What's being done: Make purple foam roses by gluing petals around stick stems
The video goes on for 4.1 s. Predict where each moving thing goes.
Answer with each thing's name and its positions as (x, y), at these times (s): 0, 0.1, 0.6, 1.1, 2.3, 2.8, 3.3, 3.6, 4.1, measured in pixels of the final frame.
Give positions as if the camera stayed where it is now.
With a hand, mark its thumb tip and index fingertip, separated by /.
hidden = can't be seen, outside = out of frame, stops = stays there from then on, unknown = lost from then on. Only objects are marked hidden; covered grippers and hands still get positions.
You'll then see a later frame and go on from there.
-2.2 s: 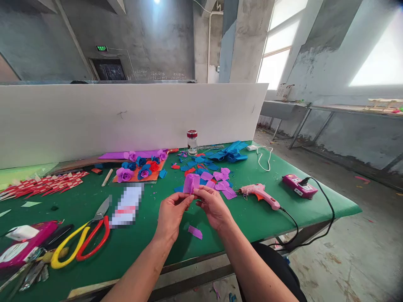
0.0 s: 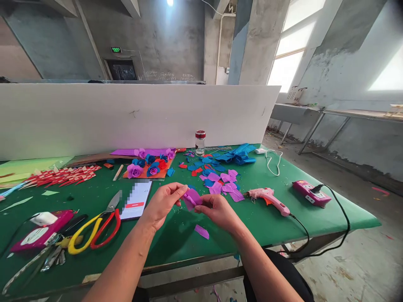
purple rose bud on stem: (192, 199) (191, 200) (190, 200) (191, 197) (197, 186) (192, 184) (193, 184) (194, 185) (196, 187)
left hand: (188, 187)/(191, 193) (190, 190)/(189, 198) (188, 188)/(186, 199) (187, 187)/(187, 194) (201, 193)/(200, 193) (198, 190)/(195, 192) (199, 190)/(196, 192) (201, 191)/(197, 193) (202, 194)/(198, 194)
right hand: (196, 209)/(194, 211) (195, 211)/(192, 212) (195, 209)/(195, 209) (197, 204)/(198, 206) (199, 197)/(201, 197) (199, 194)/(200, 195) (199, 191)/(198, 193) (200, 191)/(199, 194) (201, 193)/(202, 196)

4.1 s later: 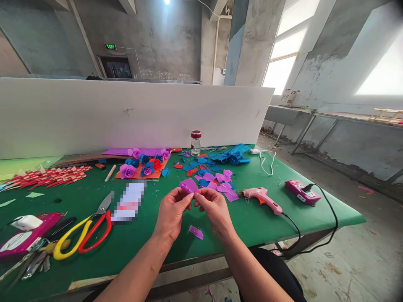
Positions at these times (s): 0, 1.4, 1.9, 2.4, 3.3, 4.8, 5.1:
purple rose bud on stem: (190, 187) (184, 186) (182, 190) (189, 196) (188, 221) (190, 187) (190, 186)
left hand: (196, 194)/(192, 195) (193, 194)/(192, 194) (193, 195)/(191, 197) (194, 200)/(193, 200) (194, 216)/(196, 217) (195, 198)/(195, 199) (195, 198)/(195, 198)
right hand: (195, 194)/(196, 197) (192, 195)/(192, 197) (190, 198)/(191, 195) (190, 201)/(190, 200) (187, 214)/(187, 216) (192, 197)/(190, 197) (192, 196)/(189, 196)

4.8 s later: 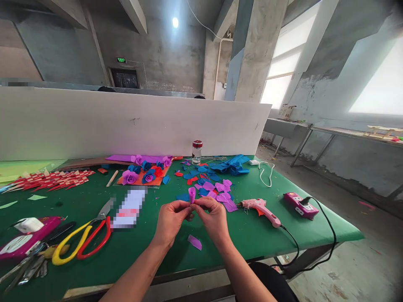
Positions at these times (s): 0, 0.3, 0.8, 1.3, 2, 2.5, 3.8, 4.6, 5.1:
purple rose bud on stem: (192, 195) (192, 194) (187, 199) (182, 189) (192, 192) stops
pink hot glue gun: (260, 208) (260, 208) (260, 208) (260, 208) (260, 205) (262, 195) (218, 203) (219, 201) (219, 200)
left hand: (197, 206)/(196, 207) (196, 206)/(196, 206) (195, 206)/(193, 208) (193, 201)/(187, 201) (201, 206)/(196, 205) (198, 207)/(194, 207) stops
right hand: (193, 205)/(192, 205) (193, 204)/(191, 203) (194, 206)/(187, 203) (256, 197)/(252, 193) (268, 210)/(269, 214) (268, 203)/(267, 205) (224, 216)/(220, 207) (226, 214)/(221, 200) (226, 213)/(222, 199)

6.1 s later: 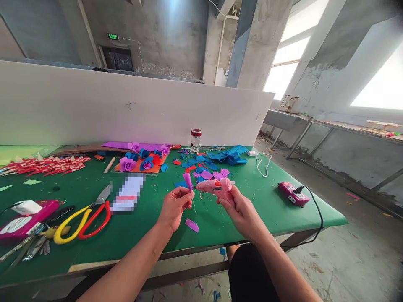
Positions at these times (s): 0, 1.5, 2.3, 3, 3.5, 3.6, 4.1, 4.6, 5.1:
purple rose bud on stem: (188, 181) (187, 179) (186, 177) (184, 179) (183, 179) (183, 179) (177, 176) (183, 178) (183, 178)
pink hot glue gun: (216, 187) (252, 183) (255, 192) stops
left hand: (196, 193)/(191, 195) (195, 193)/(194, 191) (194, 191)/(190, 190) (194, 191)/(191, 190) (193, 191)/(189, 191) (193, 191)/(188, 191) (188, 188)/(184, 189) (191, 190)/(188, 190) (192, 191)/(188, 191)
right hand: (223, 199)/(218, 187) (255, 185)/(255, 191) (204, 184)/(198, 180) (194, 192)/(188, 186) (195, 197)/(187, 186) (194, 199)/(187, 185) (191, 197)/(189, 186) (204, 187)/(204, 190) (202, 187)/(199, 190)

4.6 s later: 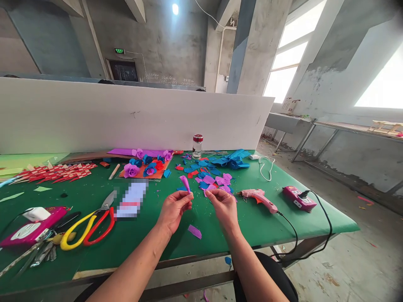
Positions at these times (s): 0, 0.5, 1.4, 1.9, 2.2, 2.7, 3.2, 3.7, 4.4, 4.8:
purple rose bud on stem: (185, 183) (185, 183) (187, 184) (187, 184) (182, 181) (189, 184) (196, 187) (194, 189) stops
left hand: (194, 195)/(190, 195) (194, 196)/(191, 196) (195, 197)/(192, 197) (195, 197)/(192, 196) (191, 193)/(189, 194) (197, 198)/(194, 197) (203, 202)/(200, 204) stops
right hand: (207, 192)/(206, 195) (205, 192)/(202, 195) (201, 197)/(205, 202) (200, 199)/(198, 203) (172, 256)/(178, 252) (202, 196)/(202, 201) (198, 199)/(197, 198) (196, 200)/(194, 193) (199, 197)/(196, 199) (198, 197)/(195, 197)

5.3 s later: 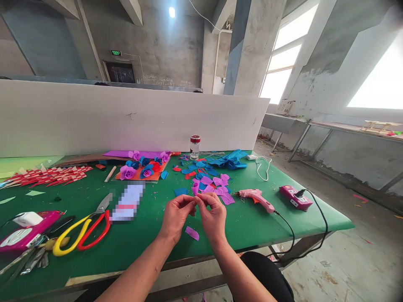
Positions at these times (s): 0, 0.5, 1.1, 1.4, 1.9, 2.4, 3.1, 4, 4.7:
purple rose bud on stem: (195, 190) (197, 190) (196, 187) (195, 189) (191, 205) (198, 187) (189, 206) (183, 212) (188, 202)
left hand: (200, 201)/(198, 202) (201, 201)/(198, 204) (198, 200)/(195, 203) (199, 202)/(196, 204) (195, 201)/(195, 197) (184, 189)/(186, 192) (178, 198)/(178, 196) (184, 203)/(184, 207) (184, 200)/(186, 207)
right hand: (198, 197)/(195, 198) (197, 198)/(195, 200) (194, 199)/(196, 196) (195, 200)/(194, 201) (197, 201)/(192, 201) (203, 197)/(201, 196) (202, 206)/(196, 207) (199, 209)/(192, 209) (201, 207)/(197, 207)

